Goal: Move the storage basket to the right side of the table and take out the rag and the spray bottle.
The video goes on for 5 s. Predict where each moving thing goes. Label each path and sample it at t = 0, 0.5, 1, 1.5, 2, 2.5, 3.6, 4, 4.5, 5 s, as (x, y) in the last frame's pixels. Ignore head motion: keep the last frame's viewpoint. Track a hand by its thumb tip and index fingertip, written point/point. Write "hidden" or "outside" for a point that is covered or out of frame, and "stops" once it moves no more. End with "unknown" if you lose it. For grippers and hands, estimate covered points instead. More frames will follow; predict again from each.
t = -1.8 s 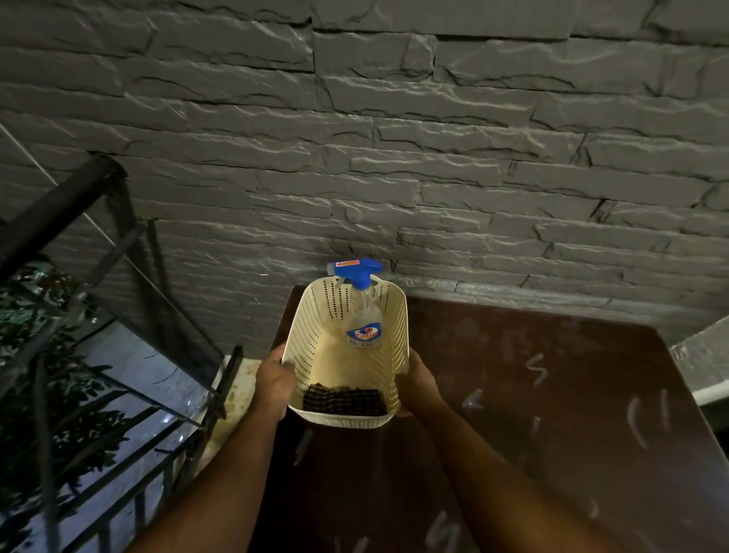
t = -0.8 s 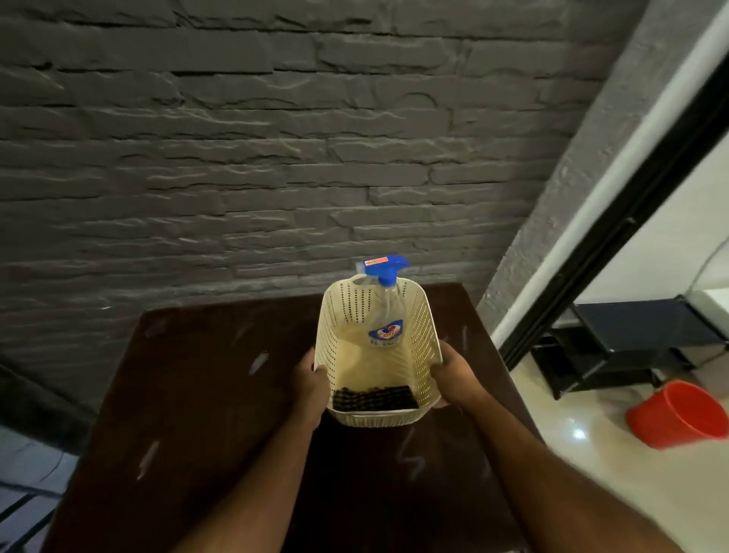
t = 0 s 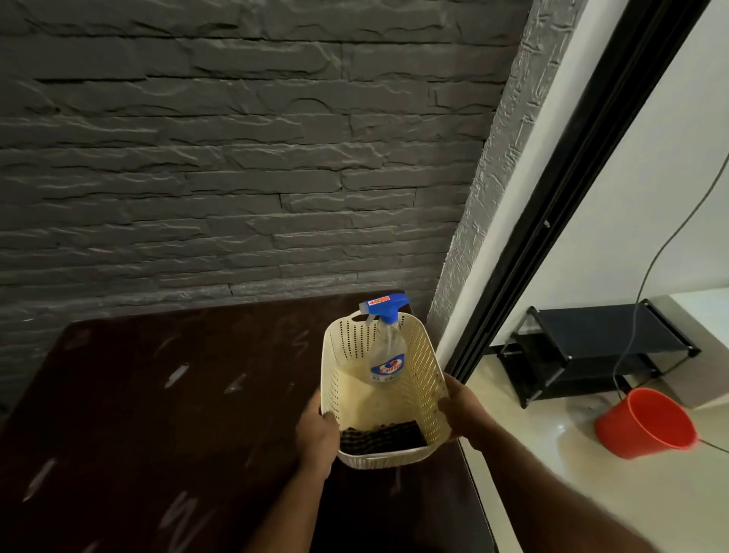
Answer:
clear spray bottle with blue nozzle: (386, 342) (384, 343) (387, 342) (388, 341) (388, 341) (388, 341) (388, 341) (387, 342) (337, 280) (165, 381)
dark checkered rag: (383, 438) (378, 436) (381, 438) (382, 439) (374, 440) (367, 398) (267, 370) (248, 385) (189, 390) (26, 411)
left hand: (327, 416)/(327, 384) (326, 413)/(323, 382) (334, 411)/(328, 382) (325, 383)/(324, 376) (312, 387)/(311, 378) (302, 379)/(302, 371) (279, 342)/(279, 347) (256, 355)/(257, 358) (189, 358)/(197, 359) (21, 394)/(35, 386)
right hand: (435, 402)/(432, 377) (435, 405)/(429, 379) (439, 411)/(433, 380) (408, 377)/(406, 373) (395, 443)/(391, 426) (379, 396)/(377, 387) (384, 348)/(411, 322) (379, 340)/(385, 325) (315, 253)/(325, 253) (94, 356)/(109, 339)

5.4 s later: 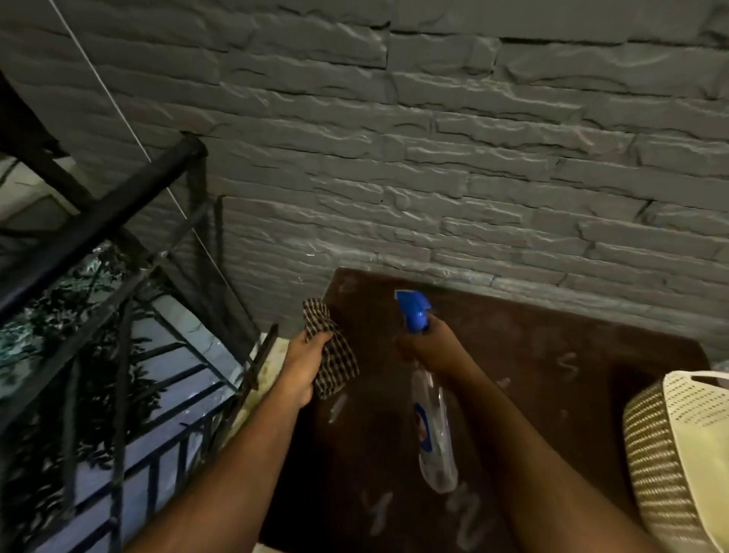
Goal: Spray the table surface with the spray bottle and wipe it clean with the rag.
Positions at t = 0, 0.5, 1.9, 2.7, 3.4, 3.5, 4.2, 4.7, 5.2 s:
clear spray bottle with blue nozzle: (426, 393) (401, 356) (385, 353) (398, 346) (384, 345) (384, 347) (381, 371) (383, 372) (385, 380)
dark checkered rag: (329, 349) (307, 318) (340, 278) (360, 270) (385, 277) (367, 277) (353, 298) (364, 300) (353, 306)
left hand: (328, 329)/(331, 326) (306, 305)/(308, 305) (341, 288)/(336, 284) (356, 273)/(351, 274) (376, 286)/(373, 286) (363, 282)/(360, 280) (347, 296)/(345, 293) (358, 307)/(357, 303) (344, 304)/(343, 298)
right hand: (399, 345)/(403, 331) (374, 307)/(378, 298) (361, 297)/(367, 299) (377, 302)/(381, 301) (365, 305)/(369, 304) (366, 305)/(370, 306) (356, 330)/(363, 332) (360, 331)/(367, 330) (362, 335)/(368, 333)

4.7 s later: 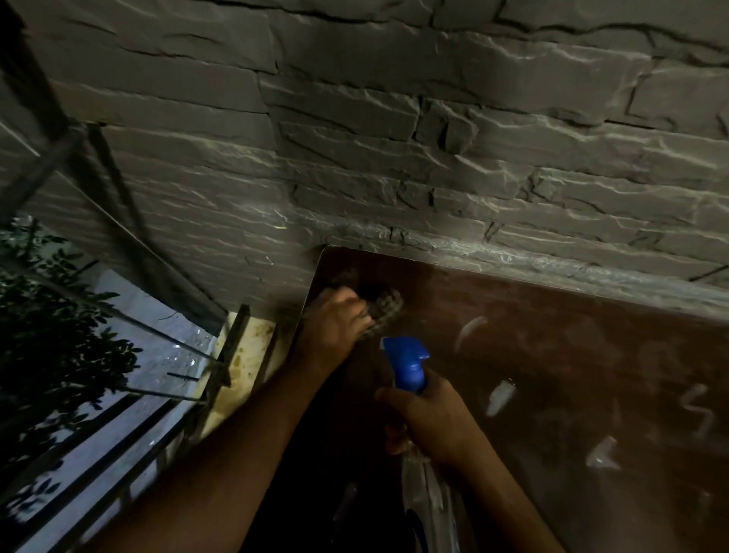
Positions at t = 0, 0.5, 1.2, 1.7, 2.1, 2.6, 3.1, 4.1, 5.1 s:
clear spray bottle with blue nozzle: (420, 462) (425, 475) (426, 512) (419, 550) outside outside outside outside outside
dark checkered rag: (374, 311) (354, 319) (348, 301) (364, 366) (343, 329) (360, 399) (341, 367) (360, 463) (322, 451)
left hand: (362, 317)/(359, 308) (339, 312)/(337, 299) (335, 305)/(327, 295) (341, 344)/(341, 327) (336, 346)/(333, 330) (339, 397)/(345, 378) (341, 390)/(340, 371) (331, 441)/(334, 416) (307, 464)/(308, 441)
right hand: (377, 394)/(388, 386) (382, 402)/(389, 390) (378, 410)/(389, 401) (373, 449)/(381, 433) (365, 471)/(373, 455) (363, 505)/(366, 478) outside/(394, 525) outside outside

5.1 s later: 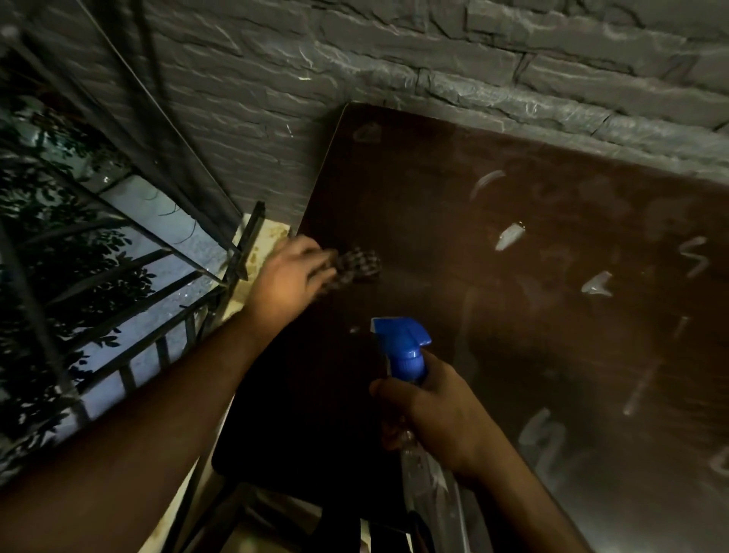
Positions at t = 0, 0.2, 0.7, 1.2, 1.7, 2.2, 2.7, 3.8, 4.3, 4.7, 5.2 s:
clear spray bottle with blue nozzle: (424, 454) (423, 460) (415, 473) (418, 480) (437, 512) (421, 532) outside outside outside outside outside
dark checkered rag: (345, 268) (360, 339) (336, 259) (342, 322) (354, 321) (326, 364) (311, 352) (287, 386) (382, 475) (413, 460) (435, 496)
left hand: (332, 274)/(332, 261) (346, 323)/(359, 307) (318, 258)/(315, 243) (317, 304)/(320, 288) (337, 335)/(335, 318) (301, 353)/(305, 331) (295, 367)/(295, 346) (291, 417)/(284, 395) (362, 490)/(368, 457) (394, 469)/(400, 436) (408, 486)/(419, 454)
right hand: (374, 386)/(378, 367) (372, 392)/(376, 369) (361, 406)/(369, 384) (359, 417)/(370, 399) (377, 445)/(382, 428) (354, 470)/(360, 444) (343, 489)/(345, 458) outside/(400, 533) outside/(432, 535) (464, 548)/(458, 515) (506, 539)/(498, 514)

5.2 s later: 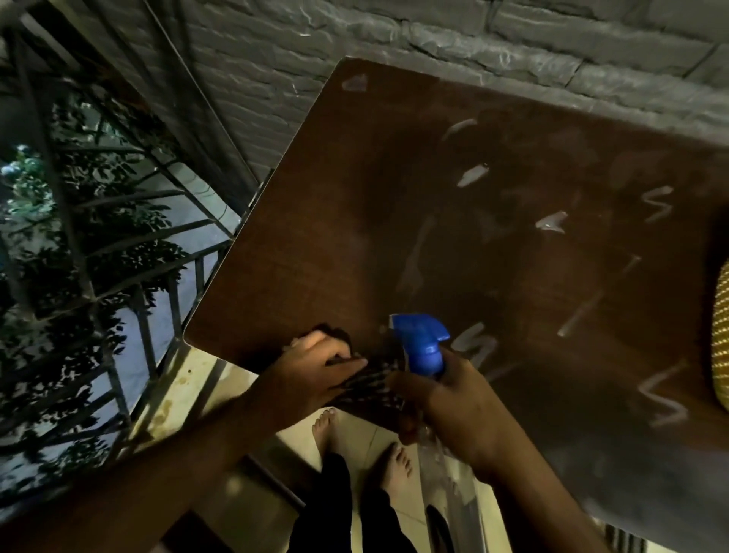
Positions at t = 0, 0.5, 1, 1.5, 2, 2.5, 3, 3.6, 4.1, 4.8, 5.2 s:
clear spray bottle with blue nozzle: (441, 445) (467, 429) (477, 411) (467, 322) (452, 262) (469, 228) (490, 210) (505, 161) (496, 157) (517, 175) (519, 187)
dark checkered rag: (367, 382) (374, 380) (397, 226) (406, 224) (422, 228) (439, 186) (449, 168) (489, 120) (490, 107) (493, 121) (501, 116)
left hand: (342, 369)/(358, 348) (344, 372)/(366, 348) (386, 221)/(386, 206) (390, 227)/(391, 220) (408, 214)/(417, 207) (425, 182)/(436, 168) (436, 141)/(438, 136) (473, 111)/(469, 108) (482, 98)/(474, 94) (483, 104)/(477, 99) (490, 117)/(486, 112)
right hand: (396, 379)/(396, 366) (416, 361)/(419, 353) (433, 343)/(439, 330) (435, 267)/(438, 263) (427, 212)/(432, 207) (444, 183)/(450, 182) (467, 172)/(474, 174) (483, 124)/(486, 125) (472, 127)/(478, 126) (492, 155)/(500, 149) (496, 162)/(501, 162)

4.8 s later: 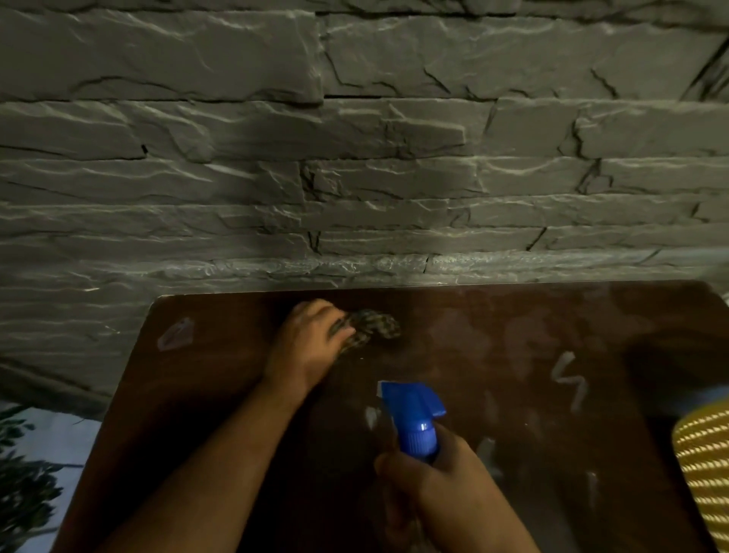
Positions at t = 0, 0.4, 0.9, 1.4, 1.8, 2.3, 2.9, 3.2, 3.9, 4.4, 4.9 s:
clear spray bottle with blue nozzle: (421, 490) (430, 509) (437, 545) outside outside outside outside outside outside outside outside
dark checkered rag: (363, 327) (370, 323) (419, 348) (391, 352) (364, 342) (399, 435) (358, 473) (409, 478) (281, 470) outside (385, 510)
left hand: (344, 315)/(336, 305) (358, 330)/(351, 319) (404, 345)/(397, 336) (377, 367)/(369, 356) (366, 366)/(356, 358) (377, 438)/(371, 422) (333, 481)/(323, 462) (384, 508)/(372, 488) (260, 487)/(246, 478) outside (367, 529)/(350, 515)
right hand: (376, 468)/(383, 435) (384, 470)/(391, 456) (388, 495)/(399, 489) (402, 534)/(412, 534) outside outside outside outside outside outside outside

